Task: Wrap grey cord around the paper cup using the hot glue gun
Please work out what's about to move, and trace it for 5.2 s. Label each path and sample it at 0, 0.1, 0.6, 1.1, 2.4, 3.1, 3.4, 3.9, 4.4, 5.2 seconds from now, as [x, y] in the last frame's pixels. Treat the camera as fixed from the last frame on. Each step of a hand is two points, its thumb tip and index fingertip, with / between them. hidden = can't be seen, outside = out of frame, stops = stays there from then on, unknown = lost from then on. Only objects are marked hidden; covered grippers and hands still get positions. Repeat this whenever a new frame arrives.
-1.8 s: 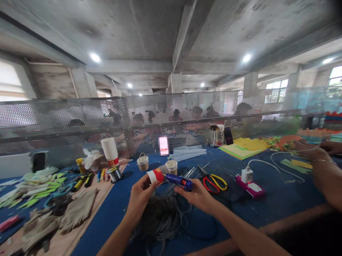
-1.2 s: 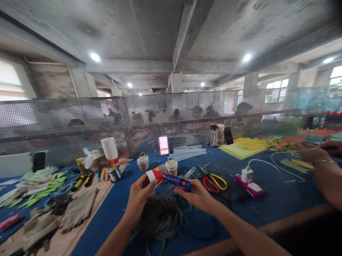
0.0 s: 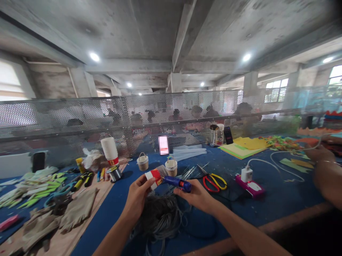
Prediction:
red and white paper cup: [156, 176] [156, 177] [156, 177] [156, 176] [158, 176] [160, 181] [162, 183] [163, 184] [165, 186] [165, 187]
blue hot glue gun: [178, 183] [179, 183] [179, 182] [184, 183] [212, 181] stops
left hand: [146, 179]/[146, 173] [147, 179]/[147, 174] [146, 179]/[147, 174] [143, 178]/[144, 174] [145, 179]/[146, 173] [150, 182]/[152, 177] [152, 184]/[154, 179] [153, 186]/[155, 181] [154, 189]/[157, 181] [155, 192]/[157, 186]
right hand: [166, 193]/[174, 199] [166, 192]/[173, 198] [166, 194]/[167, 193] [175, 194]/[174, 183] [181, 186]/[178, 178] [160, 175]/[159, 176] [157, 174]/[157, 175] [157, 174]/[158, 174] [159, 174]/[159, 176] [161, 174]/[161, 176]

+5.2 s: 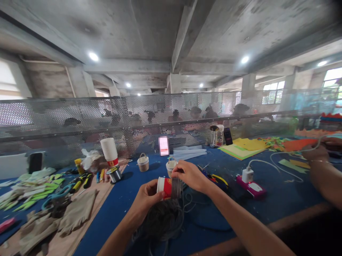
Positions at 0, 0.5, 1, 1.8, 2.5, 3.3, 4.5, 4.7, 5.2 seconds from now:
red and white paper cup: [168, 188] [168, 187] [168, 183] [168, 188] [168, 191] [167, 191] [158, 178] stops
left hand: [158, 193]/[160, 187] [156, 193]/[158, 186] [156, 190]/[157, 182] [153, 187]/[157, 183] [156, 189]/[158, 189] [156, 189]/[158, 190] [145, 179]/[147, 175] [146, 180]/[148, 176] [146, 180]/[147, 180]
right hand: [164, 175]/[163, 177] [164, 175]/[163, 178] [168, 182]/[165, 174] [169, 181]/[163, 176] [169, 168]/[168, 170] [168, 166]/[168, 167] [191, 182]/[188, 177] [204, 183]/[205, 178] [203, 183]/[202, 178]

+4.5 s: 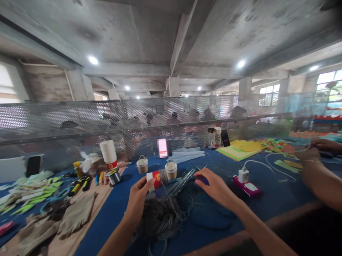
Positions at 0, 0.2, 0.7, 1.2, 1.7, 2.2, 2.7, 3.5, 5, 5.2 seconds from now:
blue hot glue gun: [206, 181] [209, 183] [209, 182] [194, 162] [178, 180] [177, 180] [177, 181] stops
right hand: [189, 183]/[185, 178] [201, 184]/[203, 179] [200, 184]/[200, 179] [179, 173]/[176, 171] [164, 193]/[166, 193] [164, 193]/[171, 193] [164, 193]/[170, 193] [164, 195]/[171, 194] [164, 196]/[171, 197] [164, 196]/[170, 197]

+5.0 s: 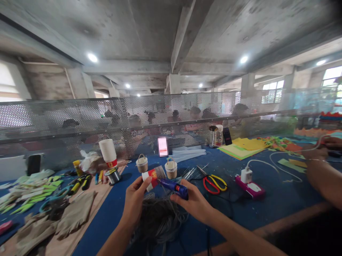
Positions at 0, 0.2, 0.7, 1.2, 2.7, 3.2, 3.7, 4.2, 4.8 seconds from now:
blue hot glue gun: [175, 187] [175, 187] [175, 187] [175, 186] [177, 184] [179, 182] [180, 181] stops
left hand: [141, 179]/[143, 174] [141, 178]/[143, 174] [141, 179]/[143, 174] [142, 178]/[143, 174] [143, 181]/[146, 176] [146, 183]/[148, 177] stops
right hand: [163, 198]/[171, 198] [163, 198]/[169, 198] [163, 198]/[171, 198] [163, 197]/[169, 198] [164, 195]/[164, 190] [165, 191]/[166, 191] [165, 190]/[168, 193] stops

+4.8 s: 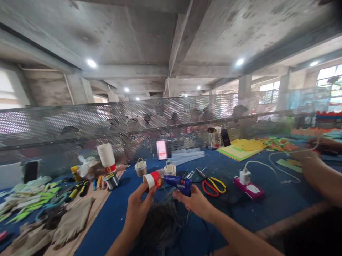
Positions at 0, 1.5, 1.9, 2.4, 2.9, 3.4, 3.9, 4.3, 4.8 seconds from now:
red and white paper cup: [154, 179] [156, 180] [156, 180] [155, 180] [154, 179] [152, 180] [154, 182] [155, 182] [158, 185]
blue hot glue gun: [179, 183] [180, 182] [180, 183] [180, 182] [180, 183] [195, 183] [204, 186] [207, 187] [207, 187]
left hand: [145, 189]/[146, 181] [146, 189]/[148, 183] [146, 189]/[148, 184] [146, 190]/[148, 181] [144, 187]/[146, 180] [139, 183]/[141, 179] [141, 185]/[143, 180] [142, 185]/[145, 181] [145, 187]/[149, 182]
right hand: [164, 192]/[168, 197] [165, 191]/[170, 197] [166, 191]/[173, 197] [165, 191]/[167, 199] [164, 193]/[164, 197] [185, 191]/[184, 182] [199, 192]/[198, 184] [166, 199]/[164, 189] [158, 185]/[157, 186]

